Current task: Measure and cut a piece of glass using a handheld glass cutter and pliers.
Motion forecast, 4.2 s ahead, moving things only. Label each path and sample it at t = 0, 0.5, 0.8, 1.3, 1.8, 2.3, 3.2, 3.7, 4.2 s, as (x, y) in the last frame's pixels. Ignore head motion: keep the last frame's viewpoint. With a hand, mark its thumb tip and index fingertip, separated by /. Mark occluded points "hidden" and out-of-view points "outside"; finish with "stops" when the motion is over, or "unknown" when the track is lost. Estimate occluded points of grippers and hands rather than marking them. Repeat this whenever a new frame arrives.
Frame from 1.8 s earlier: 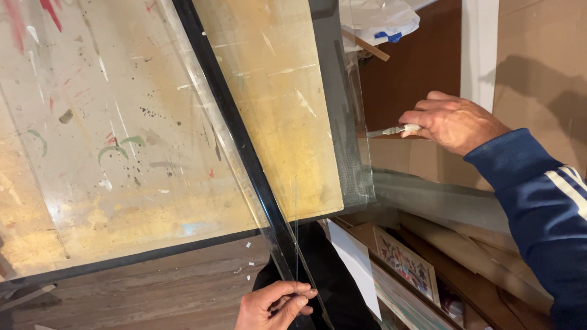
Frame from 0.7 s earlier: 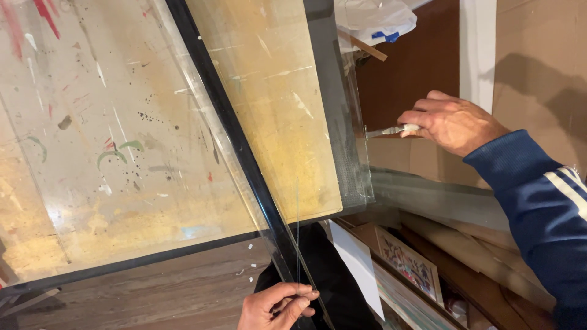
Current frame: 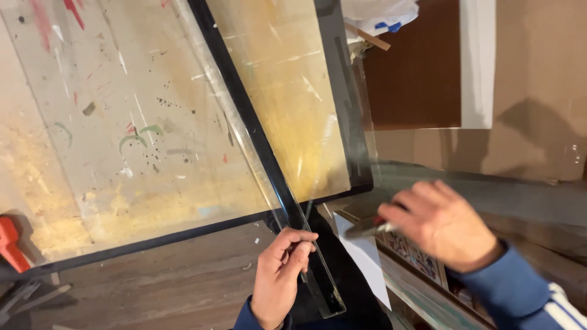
pliers with red and black handles: (376, 226) (352, 268) (363, 258) (425, 160) (411, 153) stops
thin glass strip: (310, 202) (305, 201) (281, 187) (262, 199) (268, 200) (271, 201) (274, 203) stops
left hand: (309, 248)/(316, 239) (318, 271)/(316, 268) (306, 267)/(306, 266) (305, 276)/(302, 273) (309, 274)/(307, 270) (311, 276)/(307, 272) (312, 277)/(308, 275) stops
right hand: (406, 223)/(389, 203) (371, 268)/(359, 251) (382, 257)/(368, 239) (433, 167)/(435, 151) (417, 160)/(418, 146) (419, 159)/(416, 145) (422, 158)/(418, 145) (421, 156)/(414, 142) (420, 158)/(413, 145)

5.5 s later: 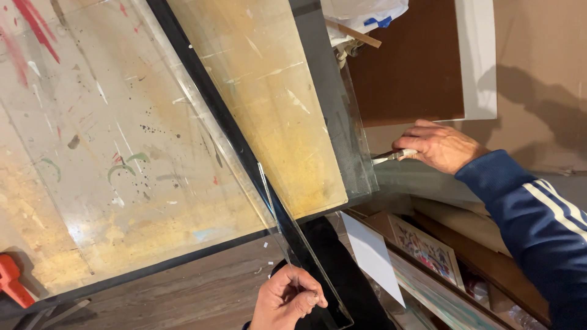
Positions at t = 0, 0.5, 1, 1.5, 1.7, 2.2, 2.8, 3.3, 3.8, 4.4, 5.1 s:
pliers with red and black handles: (401, 154) (408, 140) (408, 174) (407, 170) (409, 168) (409, 167) (408, 165) (407, 166) (411, 165) (388, 262) (331, 308)
thin glass strip: (274, 218) (271, 218) (273, 216) (277, 217) (277, 217) (277, 218) (277, 219) (279, 221) (298, 221) (298, 225) (261, 254)
left hand: (315, 292)/(310, 288) (313, 296)/(311, 290) (315, 290)/(311, 286) (316, 292)/(311, 288) (316, 293)/(312, 288) (316, 293)/(312, 288) (316, 294)/(312, 290) (317, 295)/(313, 291) (315, 293)/(323, 287) (306, 276)/(314, 276) (284, 329)/(281, 321)
right hand: (405, 160)/(396, 145) (419, 153)/(414, 141) (410, 181)/(404, 168) (416, 175)/(408, 161) (419, 174)/(410, 161) (422, 172)/(411, 157) (422, 171)/(411, 156) (421, 169)/(411, 159) (419, 173)/(412, 161) (395, 267)/(389, 252) (340, 316)/(326, 300)

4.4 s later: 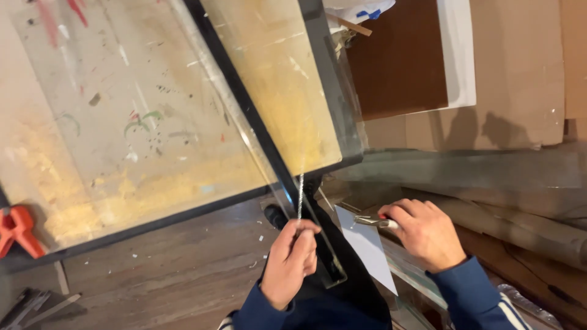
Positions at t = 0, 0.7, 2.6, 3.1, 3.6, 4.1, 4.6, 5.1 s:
pliers with red and black handles: (383, 223) (332, 258) hidden (263, 328) (372, 277) (356, 277) (357, 277) (380, 253)
thin glass strip: (301, 188) (268, 208) hidden hidden hidden hidden hidden hidden
long black and clear straightedge: (249, 122) (249, 122) (249, 122) (249, 122) (249, 122) (240, 126) (283, 116) (280, 106)
left hand: (308, 235)/(315, 234) (288, 277)/(285, 272) (206, 267)/(200, 268) (170, 256)/(174, 267) (274, 258)/(278, 247) (304, 248)/(303, 242) (311, 239)/(313, 234) (288, 177)/(284, 175)
right hand: (390, 227)/(385, 213) (340, 265)/(327, 249) unknown

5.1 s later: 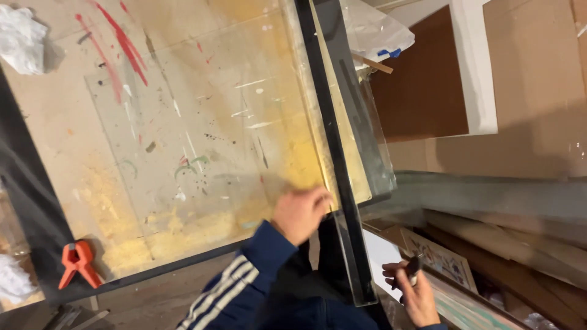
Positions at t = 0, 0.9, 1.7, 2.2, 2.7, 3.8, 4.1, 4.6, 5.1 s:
pliers with red and black handles: (413, 271) (425, 155) (409, 149) (408, 145) (416, 141) (401, 146) (419, 145) (399, 143) (383, 142)
large clear glass sheet: (242, 129) (242, 129) (242, 129) (242, 129) (242, 129) (244, 126) (244, 125) (235, 139) (236, 147)
left hand: (331, 201)/(326, 198) (334, 181)/(324, 111) (336, 181)/(322, 107) (337, 180)/(323, 109) (340, 180)/(326, 109) (340, 181)/(328, 110) (340, 182)/(327, 110) (146, 209)/(111, 205) (133, 235)/(113, 228)
right hand: (398, 270)/(393, 265) (423, 160)/(423, 158) (418, 152)/(414, 138) (416, 151)/(414, 137) (420, 139)/(403, 157) (410, 136)/(399, 161) (420, 137)/(407, 158) (393, 139)/(380, 141) (372, 137)/(371, 133)

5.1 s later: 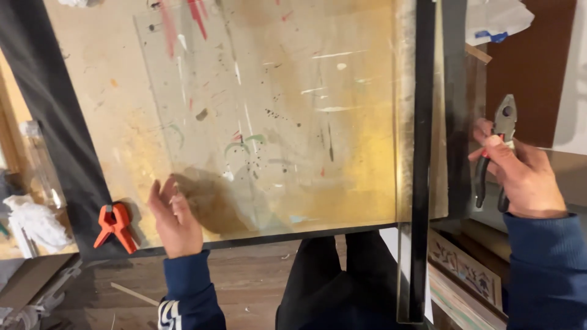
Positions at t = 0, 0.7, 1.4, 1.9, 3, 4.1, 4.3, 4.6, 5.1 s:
pliers with red and black handles: (499, 145) (491, 140) (520, 137) (538, 206) (512, 181) (512, 181) (515, 164) (503, 166) (495, 166)
long black and clear straightedge: (419, 133) (419, 133) (419, 133) (415, 134) (412, 128) (441, 117) (441, 115) (439, 116) (434, 119)
large clear glass sheet: (312, 119) (293, 114) (304, 103) (288, 98) stops
left hand: (174, 197)/(153, 185) (167, 191)/(151, 181) (229, 182)/(197, 168) (407, 222)/(429, 181) (398, 167)/(492, 117) (432, 162)/(442, 143) (432, 166)/(436, 147) (420, 162)/(432, 146) (424, 160)/(437, 144)
right hand: (490, 137)/(479, 128) (484, 135)/(470, 127) (517, 134)/(488, 129) (514, 211)/(514, 209) (490, 196)/(494, 187) (521, 189)/(517, 175) (520, 174)/(518, 157) (511, 176)/(505, 160) (514, 171)/(501, 157)

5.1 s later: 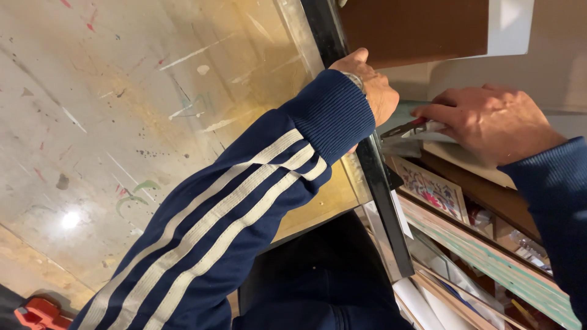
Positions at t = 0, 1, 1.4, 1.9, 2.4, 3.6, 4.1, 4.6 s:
left hand: (347, 143)/(357, 120) (352, 146)/(350, 129) (357, 150)/(360, 127) (352, 149)/(357, 126) (359, 154)/(367, 129) stops
right hand: (438, 129)/(425, 113) (429, 123)/(418, 109) (428, 122)/(419, 108) (429, 124)/(425, 109) (430, 126)/(426, 107) (410, 134)/(422, 114) (417, 120)/(427, 109) (420, 121)/(428, 108)

